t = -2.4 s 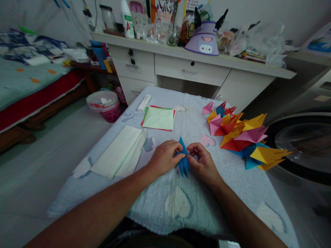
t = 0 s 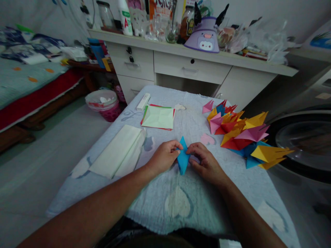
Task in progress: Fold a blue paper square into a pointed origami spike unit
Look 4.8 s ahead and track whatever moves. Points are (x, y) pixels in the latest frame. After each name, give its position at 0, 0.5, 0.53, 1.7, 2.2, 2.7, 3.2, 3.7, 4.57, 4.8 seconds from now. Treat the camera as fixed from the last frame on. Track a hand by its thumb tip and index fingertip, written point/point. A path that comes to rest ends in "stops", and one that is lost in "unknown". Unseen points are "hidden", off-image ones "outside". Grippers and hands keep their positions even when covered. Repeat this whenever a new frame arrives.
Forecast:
left hand: (180, 152)/(183, 151) (179, 152)/(184, 149) (179, 152)/(184, 149) (174, 150)/(173, 153) (174, 149)/(173, 151) (175, 150)/(177, 152) (176, 150)/(177, 151) (172, 150)/(177, 152) (174, 150)/(178, 139) (174, 149)/(178, 139)
right hand: (191, 160)/(186, 155) (189, 161)/(184, 155) (189, 161)/(184, 155) (187, 153)/(185, 150) (187, 157)/(178, 152) (185, 159)/(176, 152) (185, 162)/(177, 153) (191, 161)/(183, 155) (187, 158)/(182, 153) (186, 157)/(183, 152)

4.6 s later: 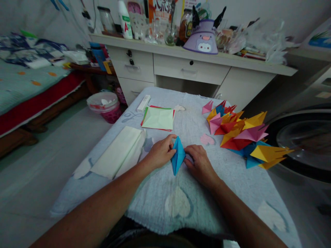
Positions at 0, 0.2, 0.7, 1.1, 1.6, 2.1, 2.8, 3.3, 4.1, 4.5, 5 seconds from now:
blue folded origami paper: (178, 155) (178, 153) (182, 150) (186, 152) (188, 150) (187, 146) (185, 145) (185, 145) (186, 146) stops
left hand: (174, 151)/(178, 139) (174, 150)/(178, 139) (181, 148)/(178, 135) (182, 152)/(186, 152) (190, 159)/(190, 151) (186, 148)/(185, 150) (186, 148)/(185, 149) (186, 147)/(185, 150) (186, 149)/(185, 153) (186, 153)/(187, 151) (184, 155)/(185, 153)
right hand: (187, 158)/(182, 153) (185, 157)/(182, 153) (189, 154)/(188, 153) (192, 151)/(194, 154) (195, 149)/(197, 151) (192, 154)/(196, 147) (190, 155)/(191, 158) (190, 156)/(192, 160) (190, 156)/(193, 159) (191, 155)/(195, 150) (193, 153)/(195, 149)

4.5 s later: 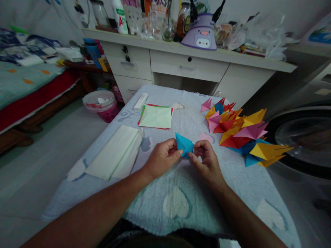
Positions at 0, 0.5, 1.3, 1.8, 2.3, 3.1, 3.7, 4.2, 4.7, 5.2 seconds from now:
blue folded origami paper: (184, 145) (185, 147) (186, 147) (184, 146) (183, 146) (189, 148) (190, 145) (191, 144) (191, 149) (193, 150)
left hand: (184, 152)/(185, 150) (182, 154)/(184, 152) (183, 155)/(182, 154) (186, 157)/(186, 152) (186, 153)/(188, 152) (186, 155)/(185, 149) (189, 158)/(190, 146) (187, 157)/(186, 150) (189, 159)/(186, 152) (186, 157)/(185, 155)
right hand: (190, 154)/(194, 149) (191, 152)/(194, 147) (192, 154)/(194, 156) (193, 159)/(189, 157) (189, 156)/(189, 159) (186, 160)/(187, 155) (191, 155)/(189, 149) (190, 156)/(188, 149) (190, 156)/(189, 154) (190, 158)/(188, 157)

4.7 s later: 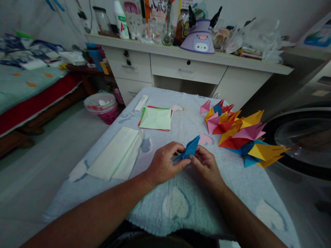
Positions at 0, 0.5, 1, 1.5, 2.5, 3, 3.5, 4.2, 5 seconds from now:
blue folded origami paper: (190, 149) (192, 151) (190, 151) (187, 156) (189, 156) (181, 149) (183, 147) (186, 160) (187, 162)
left hand: (188, 160)/(185, 153) (185, 157)/(185, 156) (184, 156)/(182, 152) (187, 158)/(183, 158) (185, 158)/(183, 153) (180, 149)/(170, 128) (181, 149)/(181, 148) (187, 158)/(182, 161) (191, 162)/(184, 167)
right hand: (189, 156)/(188, 154) (189, 159)/(187, 157) (189, 158)/(186, 154) (190, 155)/(190, 156) (196, 148)/(196, 150) (190, 154)/(193, 156) (186, 157)/(188, 156) (189, 154)/(189, 155) (193, 150)/(193, 158)

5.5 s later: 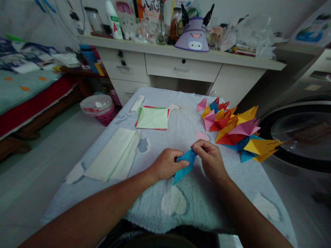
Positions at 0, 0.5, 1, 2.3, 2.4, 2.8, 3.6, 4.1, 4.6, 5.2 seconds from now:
blue folded origami paper: (186, 163) (182, 156) (182, 152) (180, 157) stops
left hand: (189, 163)/(180, 168) (187, 155)/(185, 156) (180, 148)/(177, 142) (178, 159)/(181, 159) (179, 159)/(182, 160) (182, 163)/(183, 162) (181, 158)/(183, 161) (180, 162)/(184, 162) (182, 163)/(183, 162) (182, 169)/(184, 161)
right hand: (192, 146)/(193, 151) (187, 150)/(190, 155) (187, 149)/(191, 147) (180, 163)/(182, 156) (179, 166)/(182, 155) (178, 173)/(183, 158) (185, 166)/(183, 158) (184, 166)/(183, 159) (180, 167)/(183, 157) (176, 177)/(183, 159)

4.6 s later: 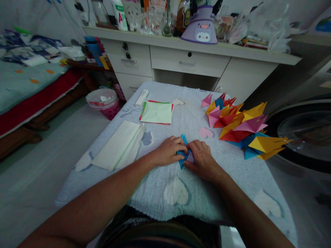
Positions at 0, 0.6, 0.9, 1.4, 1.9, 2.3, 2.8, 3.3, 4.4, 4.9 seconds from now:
left hand: (185, 157)/(186, 157) (185, 163)/(186, 156) (184, 166)/(186, 155) (181, 160)/(186, 156) (179, 153)/(187, 151) (179, 151)/(188, 148) (181, 154)/(188, 155) (180, 155)/(188, 155) (178, 157)/(182, 153) (180, 148)/(178, 149)
right hand: (183, 161)/(186, 152) (179, 170)/(186, 154) (186, 152)/(186, 151) (179, 161)/(186, 149) (178, 166)/(185, 149) (176, 155)/(186, 146) (179, 164)/(186, 144) (180, 161)/(187, 140) (191, 154)/(187, 152) (189, 149)/(189, 150)

